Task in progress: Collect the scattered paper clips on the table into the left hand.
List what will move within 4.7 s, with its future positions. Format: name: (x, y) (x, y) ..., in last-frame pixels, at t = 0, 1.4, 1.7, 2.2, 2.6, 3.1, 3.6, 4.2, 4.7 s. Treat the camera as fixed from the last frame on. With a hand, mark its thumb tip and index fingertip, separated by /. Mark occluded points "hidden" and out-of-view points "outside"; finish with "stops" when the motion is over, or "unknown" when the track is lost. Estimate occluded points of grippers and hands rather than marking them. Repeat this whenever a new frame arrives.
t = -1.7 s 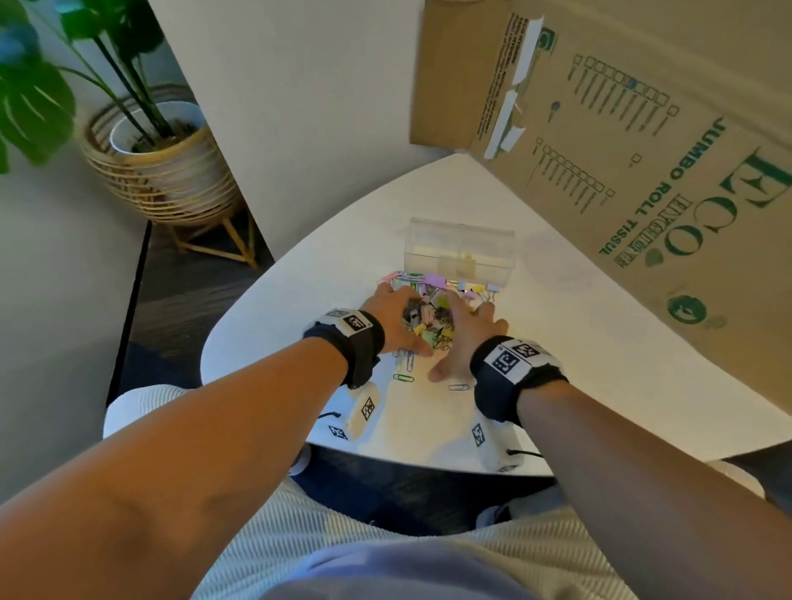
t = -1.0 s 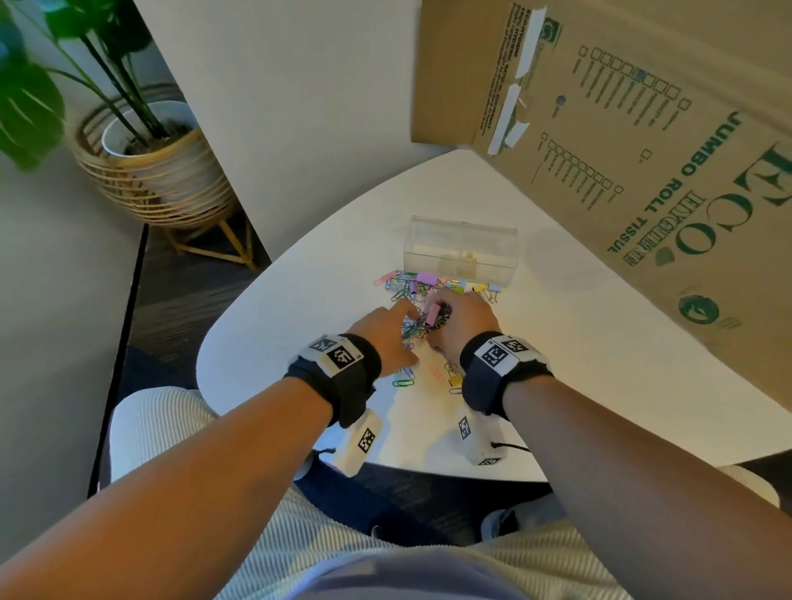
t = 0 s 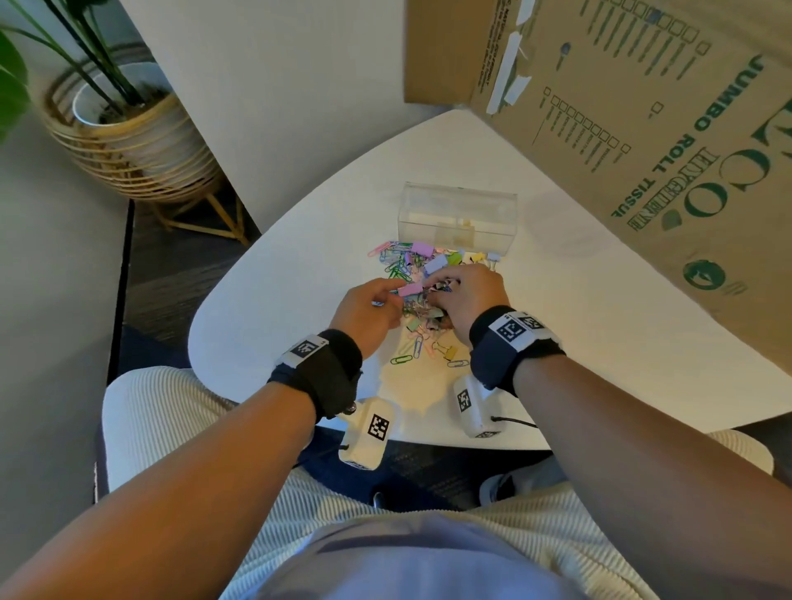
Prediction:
bunch of colorful clips: (423, 294) (410, 281) (401, 273) (403, 275) (395, 273) (388, 273) (387, 298) (399, 311) (399, 311)
yellow binder clip: hidden hidden hidden hidden (406, 289) (412, 273) (478, 242) (472, 237) (467, 233)
purple binder clip: hidden (406, 256) (403, 253) (405, 253) (398, 251) (391, 253) (391, 281) (404, 294) (408, 295)
pale pink binder clip: hidden (404, 279) (395, 278) (396, 278) (397, 279) (393, 280) (393, 306) (403, 321) (406, 322)
left hand: (395, 303)/(405, 285) (402, 251)/(429, 246) (400, 246)/(416, 244) (398, 243)/(418, 241) (392, 243)/(407, 241) (384, 241)/(403, 238) (386, 266)/(407, 264) (398, 278)/(423, 273) (400, 275)/(429, 278)
right hand: (427, 295)/(420, 287) (406, 244)/(401, 225) (413, 279)/(410, 265) (408, 267)/(406, 265) (405, 297)/(402, 266) (412, 279)/(403, 267) (477, 247)/(477, 240) (481, 227)/(474, 222) (412, 304)/(391, 287)

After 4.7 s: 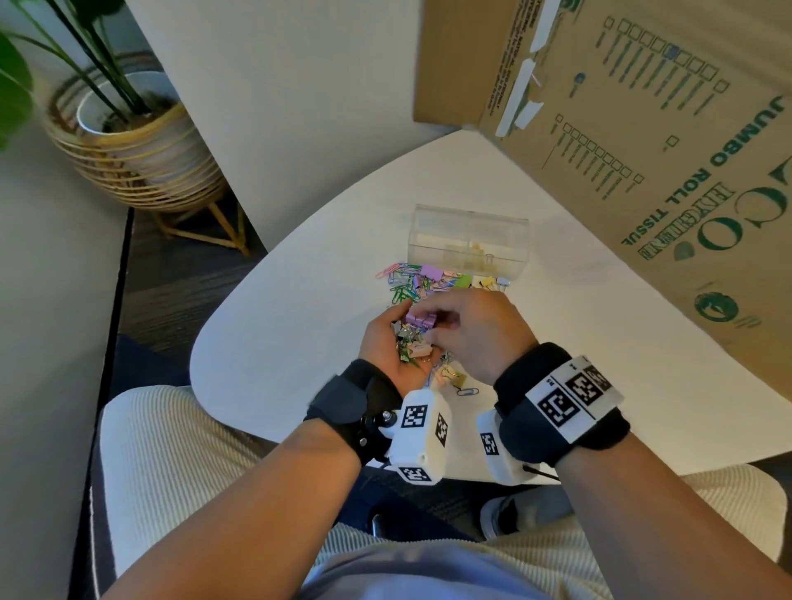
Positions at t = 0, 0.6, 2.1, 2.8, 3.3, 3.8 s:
bunch of colorful clips: (412, 338) (419, 333) (418, 330) (426, 319) (423, 345) (416, 324)
purple binder clip: (421, 320) (440, 308) (481, 245) (475, 247) stops
small blue binder clip: hidden hidden hidden (452, 285) (509, 223) (500, 248)
pale pink binder clip: (420, 349) (428, 340) (422, 340) (433, 331) (430, 356) (426, 335)
left hand: (414, 301)/(443, 305) (422, 292)/(453, 293) (418, 295)/(448, 293) (425, 278)/(461, 275) (429, 308)/(464, 313) (416, 286)/(448, 283)
right hand: (427, 332)/(405, 314) (442, 328)/(428, 283) (495, 253)/(485, 246) (451, 288)/(440, 294) (507, 225)/(521, 207) (444, 327)/(435, 311)

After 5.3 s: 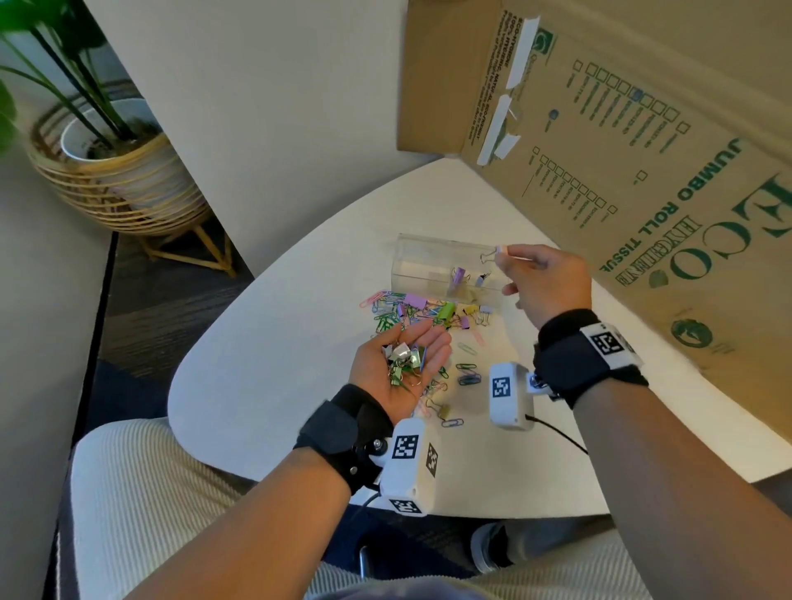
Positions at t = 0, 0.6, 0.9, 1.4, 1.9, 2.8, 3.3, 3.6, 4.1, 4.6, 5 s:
pale pink binder clip: (497, 254) (478, 281) (478, 281) (478, 281) hidden hidden hidden hidden hidden hidden hidden
large light blue binder clip: (401, 353) (403, 339) (403, 334) (400, 338) (397, 342) (408, 344) (409, 338) (417, 317) (502, 250) (488, 264) (478, 274)
left hand: (404, 326)/(436, 327) (397, 309)/(433, 306) (397, 309)/(432, 305) (397, 307)/(435, 301) (396, 317)/(430, 314) (405, 315)/(433, 311) (404, 315)/(438, 314) (408, 317)/(440, 316) (403, 329)/(435, 330) (400, 323)/(433, 324) (402, 318)/(424, 318)
right hand: (498, 250)/(502, 249) (416, 352)/(413, 335) (408, 350)/(405, 330) (404, 357)/(393, 339) (474, 279)/(468, 264) (413, 360)/(400, 330) (414, 334)/(422, 332) (426, 317)/(436, 314) (506, 267)/(510, 253) (458, 278)/(449, 271) (393, 342)/(390, 329)

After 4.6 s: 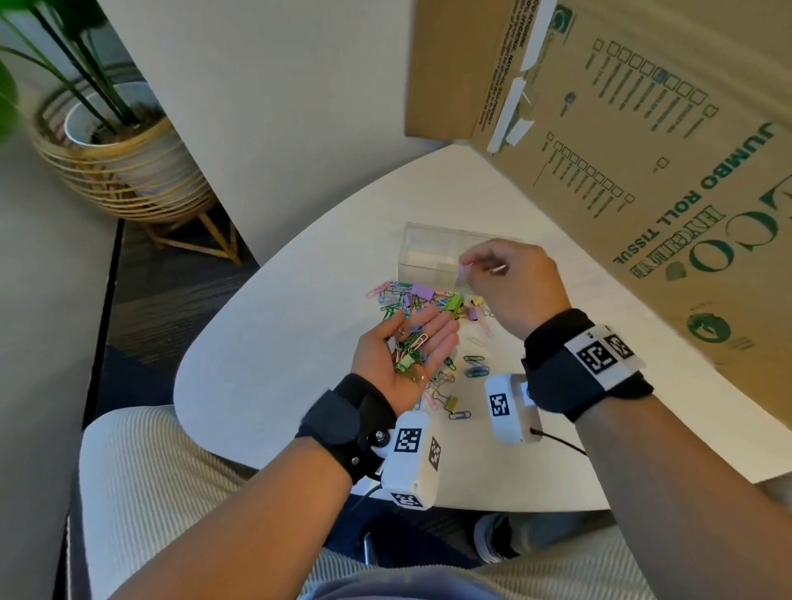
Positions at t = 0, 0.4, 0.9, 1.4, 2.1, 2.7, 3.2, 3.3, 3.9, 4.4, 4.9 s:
bunch of colorful clips: (410, 353) (419, 359) (422, 345) (414, 362) (403, 330) (416, 333) (428, 385) (429, 379) (416, 358) (414, 355) (419, 361)
small blue binder clip: hidden hidden (417, 305) (497, 254) hidden hidden hidden hidden hidden hidden hidden
mint green binder clip: hidden hidden hidden hidden (399, 339) (443, 303) (505, 266) (510, 247) hidden hidden hidden
light green binder clip: hidden hidden hidden hidden hidden (399, 330) (415, 377) (415, 371) (407, 346) (426, 351) (478, 271)
left hand: (407, 314)/(441, 315) (410, 309)/(432, 310) (410, 304)/(443, 305) (406, 324)/(446, 325) (390, 296)/(428, 291) (406, 298)/(444, 297) (428, 346)/(463, 352) (426, 343)/(463, 349) (411, 315)/(446, 318) (409, 318)/(437, 318) (412, 326)/(447, 329)
right hand: (468, 268)/(459, 261) (401, 333)/(398, 320) (417, 307)/(423, 309) (507, 262)/(502, 257) (403, 355)/(400, 332) (439, 305)/(433, 296) (501, 269)/(509, 266) (507, 250)/(514, 246) (414, 346)/(405, 337) (414, 363)/(394, 352) (479, 274)/(476, 265)

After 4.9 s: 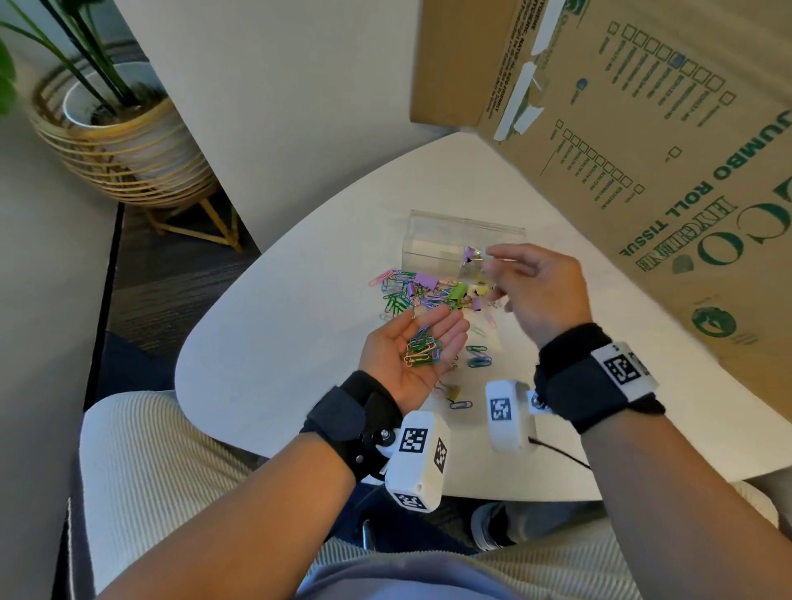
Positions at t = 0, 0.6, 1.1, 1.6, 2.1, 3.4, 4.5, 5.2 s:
bunch of colorful clips: (422, 349) (416, 335) (414, 341) (412, 339) (391, 340) hidden (392, 319) (438, 223)
green and blue paper clips: hidden hidden hidden (415, 320) (428, 229) (424, 244) stops
left hand: (416, 314)/(451, 318) (404, 302)/(437, 300) (401, 298)/(440, 305) (397, 300)/(436, 299) (384, 300)/(421, 298) (386, 285)/(428, 281) (384, 280)/(429, 276) (386, 295)/(418, 298)
right hand: (486, 262)/(483, 253) (426, 296)/(412, 293) (432, 356)/(402, 333) (421, 324)/(416, 311) (431, 228)/(435, 218) (408, 320)/(390, 311) (410, 312)/(390, 303) (431, 237)/(428, 223)

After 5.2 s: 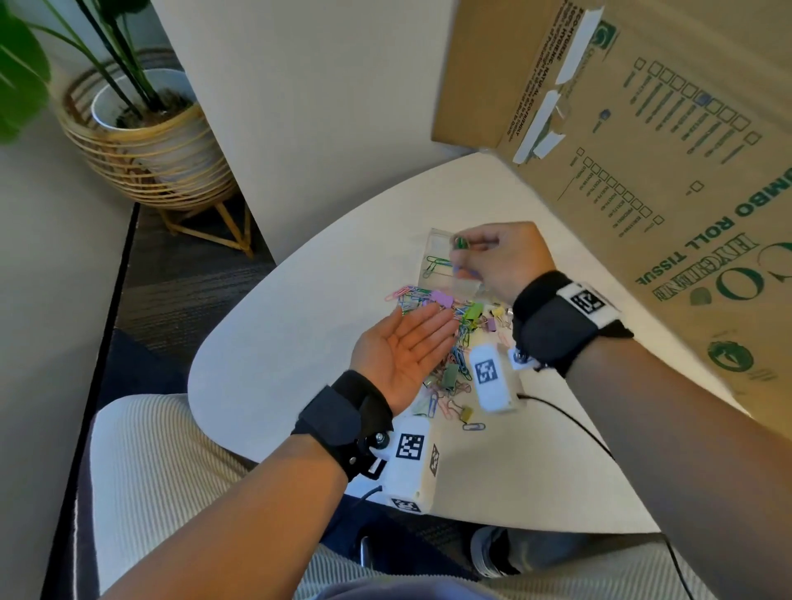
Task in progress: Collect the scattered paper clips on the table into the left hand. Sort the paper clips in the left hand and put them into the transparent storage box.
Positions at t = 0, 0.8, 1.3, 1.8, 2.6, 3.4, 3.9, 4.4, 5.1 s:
bunch of colorful clips: (460, 244) (433, 278) stops
pile of mixed colorful clips: (455, 328) (455, 328) (459, 351) (453, 371) (451, 349) (486, 320) (461, 349) (453, 336) (442, 331)
left hand: (403, 312)/(436, 316) (403, 307)/(402, 282) (439, 353)/(442, 321) (423, 423)/(437, 328) (428, 354)/(448, 335) (421, 318)/(436, 314) (446, 319)/(481, 320) (437, 307)/(465, 310) (432, 298)/(460, 294)
right hand: (452, 257)/(450, 243) (507, 282)/(495, 292) (479, 347)/(477, 333) (461, 429)/(462, 322) (434, 379)/(431, 312) (479, 336)/(477, 326) (458, 369)/(445, 357) (444, 354)/(425, 292) (448, 347)/(450, 331)

